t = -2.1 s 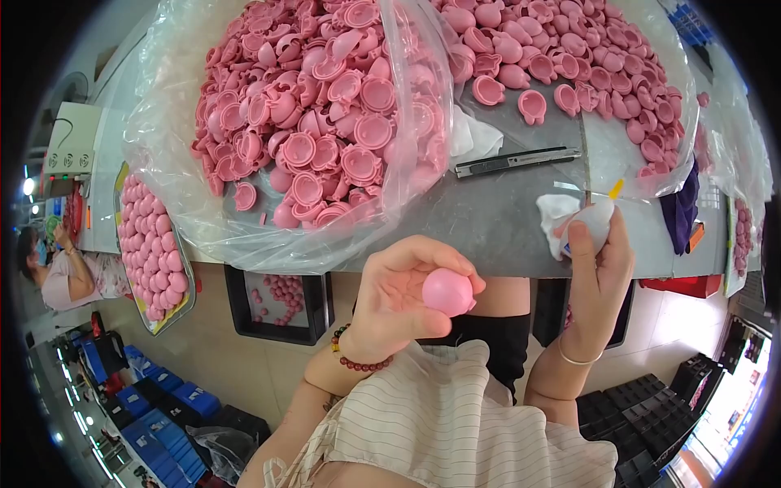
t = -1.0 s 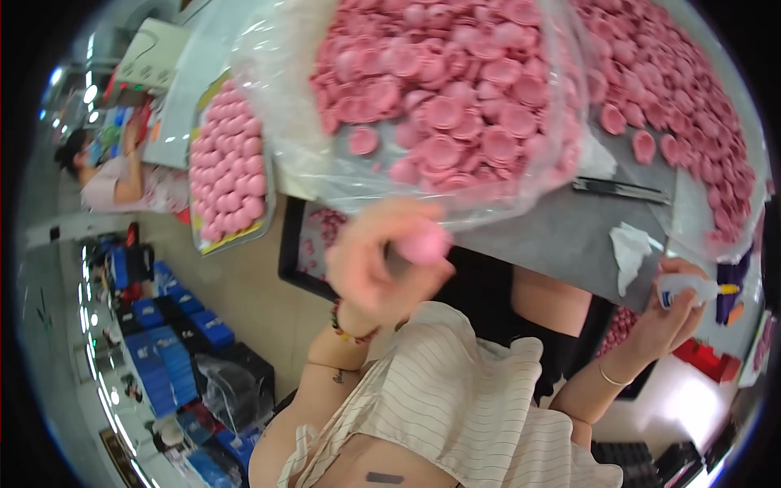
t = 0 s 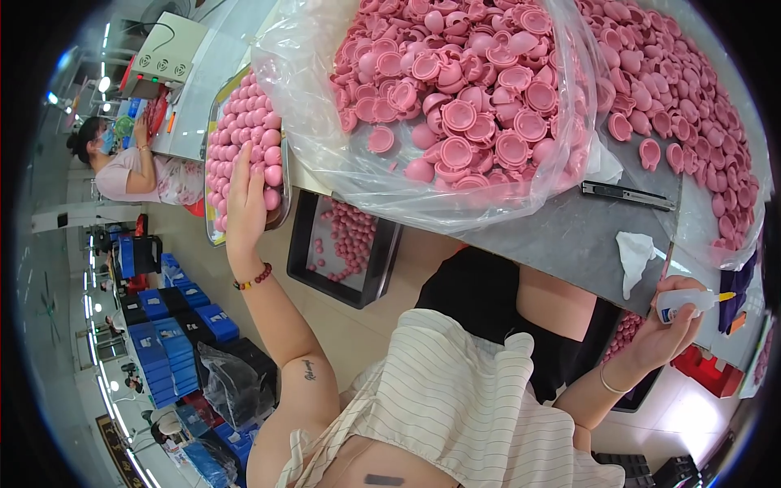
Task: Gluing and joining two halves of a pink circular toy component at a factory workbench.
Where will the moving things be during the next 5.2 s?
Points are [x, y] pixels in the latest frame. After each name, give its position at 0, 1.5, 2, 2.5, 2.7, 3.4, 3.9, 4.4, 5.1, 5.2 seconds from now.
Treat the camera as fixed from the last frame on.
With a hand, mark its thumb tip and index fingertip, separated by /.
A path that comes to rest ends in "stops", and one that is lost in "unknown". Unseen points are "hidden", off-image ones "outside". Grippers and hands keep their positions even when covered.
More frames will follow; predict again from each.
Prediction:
white glue bottle with yellow nozzle: [686, 303] [634, 338] [640, 330] [661, 398] [640, 398] [646, 395] [651, 389] [640, 396] [719, 284] [719, 284]
pink toy half shell with stepped rim: [381, 139] [587, 302] [599, 301] [592, 311] [593, 310] [592, 317] [591, 316] [582, 299] [589, 308] [588, 308]
left hand: [257, 169]/[251, 144] [592, 326]/[595, 303] [584, 312]/[614, 277] [583, 345]/[599, 282] [590, 332]/[602, 273] [575, 333]/[605, 286] [582, 342]/[593, 287] [569, 323]/[590, 277] [579, 305]/[602, 266] [579, 307]/[602, 268]
right hand: [695, 307]/[683, 286] [641, 366]/[640, 305] [645, 348]/[643, 298] [642, 445]/[686, 362] [620, 453]/[657, 347] [632, 448]/[668, 343] [638, 443]/[673, 339] [625, 435]/[651, 351] [673, 194]/[687, 169] [660, 175]/[669, 147]

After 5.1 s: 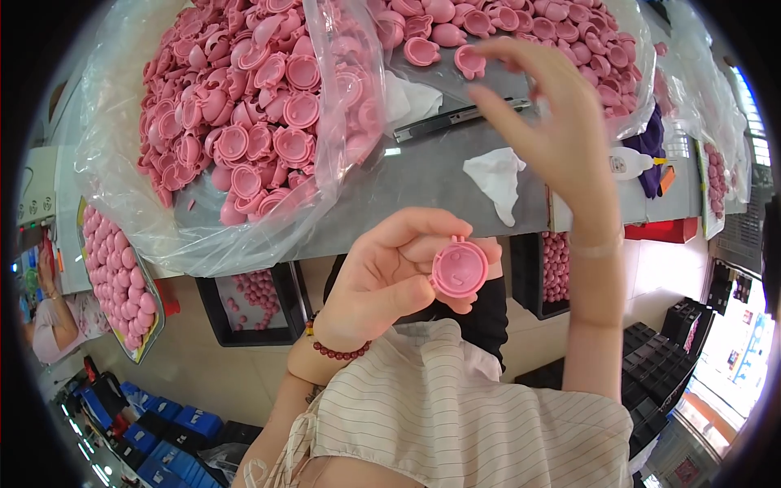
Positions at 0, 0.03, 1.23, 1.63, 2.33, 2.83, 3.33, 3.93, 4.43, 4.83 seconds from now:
white glue bottle with yellow nozzle: [627, 162] [627, 162] [627, 162] [627, 162] [627, 162] [616, 180] [606, 179] [594, 169] [596, 175] [615, 229]
pink toy half shell with stepped rim: [459, 268] [458, 269] [428, 242] [453, 246] [441, 275] [419, 271] [289, 327] hidden hidden hidden
pink toy half shell with ears: [470, 61] [470, 61] [455, 242] [463, 243] [444, 269] [419, 268] [291, 324] hidden hidden hidden
pink toy half shell with stepped rim: [232, 212] [232, 212] [232, 212] [232, 212] [232, 212] [232, 212] [232, 212] [232, 212] [230, 212] [215, 264]
left hand: [431, 280]/[453, 215] [433, 282]/[454, 217] [426, 272]/[410, 221] [451, 276]/[449, 224] [456, 327]/[442, 244] [400, 307]/[432, 242] [282, 354]/[281, 296] [122, 273]/[107, 266] [243, 222]/[223, 201] [241, 271]/[204, 235]
right hand: [516, 90]/[522, 53] [490, 77]/[489, 41] [456, 271]/[467, 209] [458, 277]/[475, 226] [640, 185]/[661, 179] [617, 181]/[620, 148] [606, 176]/[598, 146] [603, 172]/[590, 141] [603, 176]/[589, 142] [629, 242]/[597, 187]

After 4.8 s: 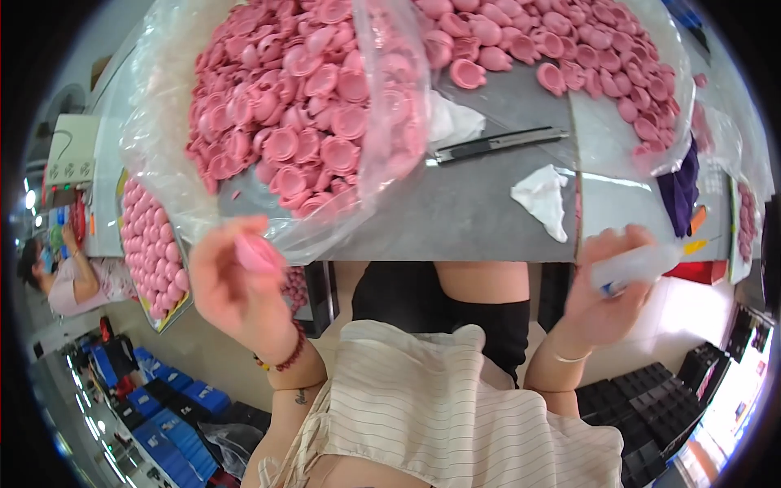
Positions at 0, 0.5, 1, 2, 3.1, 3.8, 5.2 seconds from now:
white glue bottle with yellow nozzle: [635, 267] [609, 295] [587, 360] [588, 356] [653, 309] [658, 199] [658, 199]
pink toy half shell with stepped rim: [257, 254] [499, 294] [502, 291] [506, 294] [483, 281] [463, 283] [473, 272]
pink toy half shell with ears: [550, 78] [550, 78] [550, 78] [550, 78] [550, 78] [550, 78] [482, 271]
left hand: [281, 264]/[249, 225] [485, 302]/[482, 270] [488, 318]/[501, 252] [498, 324]/[501, 259] [475, 317]/[468, 255] [445, 311]/[454, 239] [474, 309]/[471, 247]
right hand: [646, 282]/[624, 224] [623, 313]/[617, 254] [572, 431]/[584, 315] [581, 428]/[588, 309] [651, 336]/[671, 281] [568, 99]/[577, 61] [483, 290]/[497, 264]

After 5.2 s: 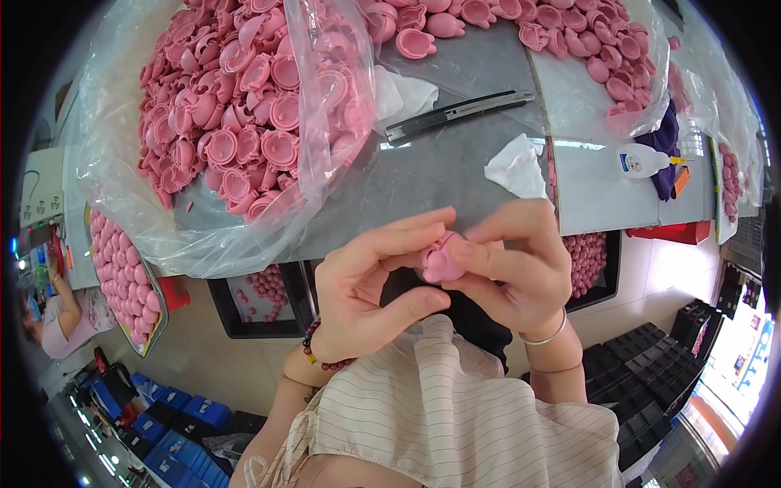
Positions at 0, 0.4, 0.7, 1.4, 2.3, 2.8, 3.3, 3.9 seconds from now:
white glue bottle with yellow nozzle: [642, 161] [642, 161] [642, 161] [550, 180] [581, 180] [602, 219] [601, 278] [535, 286]
small white wiping cloth: [517, 168] [517, 168] [517, 168] [510, 153] [511, 144] stops
pink toy half shell with stepped rim: [437, 260] [426, 270] [416, 284] [409, 280] hidden hidden hidden hidden
pink toy half shell with ears: [448, 256] [427, 265] [415, 282] [405, 278] hidden hidden hidden hidden
pink toy half shell with stepped rim: hidden hidden hidden hidden hidden [179, 173] [290, 227] [461, 264]
left hand: [443, 300]/[431, 233] [449, 313]/[425, 228] [426, 333]/[420, 249] [411, 314]/[419, 252] [139, 289]/[125, 286] [189, 182]/[176, 171] [324, 262]/[301, 235] [448, 290]/[467, 222]
right hand: [452, 278]/[463, 248] [537, 261]/[548, 263] [655, 189]/[679, 184] [551, 187]/[549, 163] [587, 186]/[567, 156] [614, 231]/[596, 195] [620, 296]/[577, 246] [528, 319]/[514, 263]

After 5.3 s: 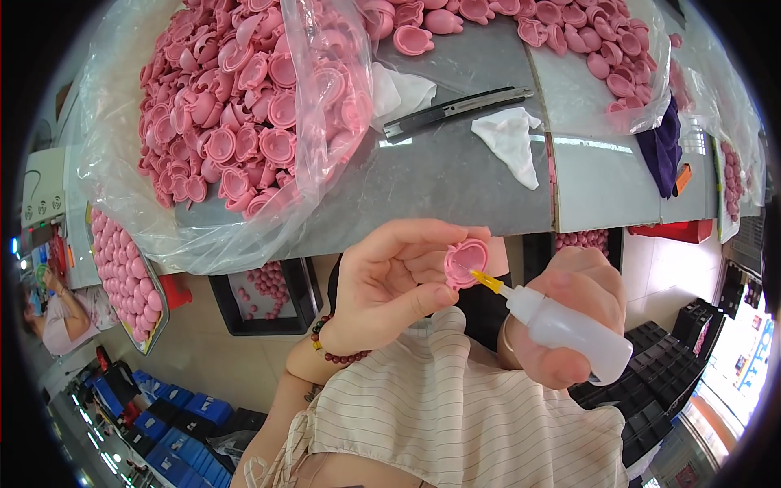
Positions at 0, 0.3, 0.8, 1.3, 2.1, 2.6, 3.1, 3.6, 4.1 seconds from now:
white glue bottle with yellow nozzle: [571, 333] [579, 331] [583, 322] [631, 280] [646, 158] stops
pink toy half shell with stepped rim: [466, 262] [464, 261] [455, 261] [446, 254] [442, 291] [425, 290] [359, 434] [322, 390] [361, 355]
pink toy half shell with ears: hidden hidden [531, 31] [531, 31] [523, 27] [516, 28] [88, 202] [187, 286] [339, 313]
left hand: [459, 296]/[451, 229] [461, 295]/[453, 227] [445, 297]/[444, 236] [438, 284]/[431, 213] [422, 322]/[431, 251] [411, 324]/[415, 247] [343, 450]/[356, 416] [311, 415]/[328, 361] [342, 390]/[370, 317]
right hand: [560, 407]/[552, 288] [573, 406]/[559, 279] [581, 368]/[574, 275] [637, 310]/[655, 248] [543, 51]/[527, 30] [541, 48]/[531, 29] [117, 172]/[108, 167] [244, 216]/[228, 201] [399, 294]/[407, 269]

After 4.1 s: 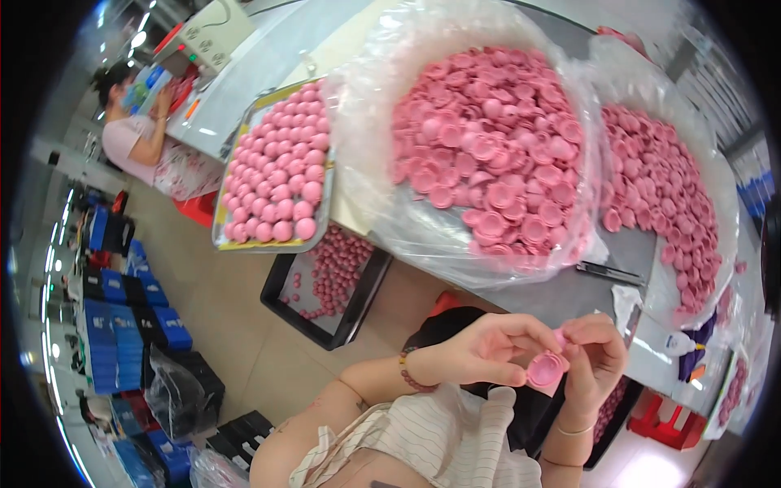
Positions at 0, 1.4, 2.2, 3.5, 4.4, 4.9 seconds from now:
white glue bottle with yellow nozzle: [680, 344] [680, 344] [680, 344] [679, 345] [659, 339] [663, 352]
pink toy half shell with stepped rim: [545, 370] [563, 315] [574, 336] [578, 323] [305, 202] hidden
pink toy half shell with ears: [560, 338] [575, 299] stops
pink toy half shell with ears: hidden [608, 320] [598, 350] [579, 322] [306, 199] hidden
left hand: [523, 386]/[556, 352] [550, 324]/[563, 292] [561, 351]/[574, 314] [578, 325]/[581, 317] [322, 201]/[315, 180] [338, 171]/[331, 148]
right hand: [567, 349]/[576, 338] [617, 321]/[621, 302] [592, 356]/[608, 333] [678, 354]/[695, 354] [660, 338]/[660, 323] [663, 357]/[665, 338]

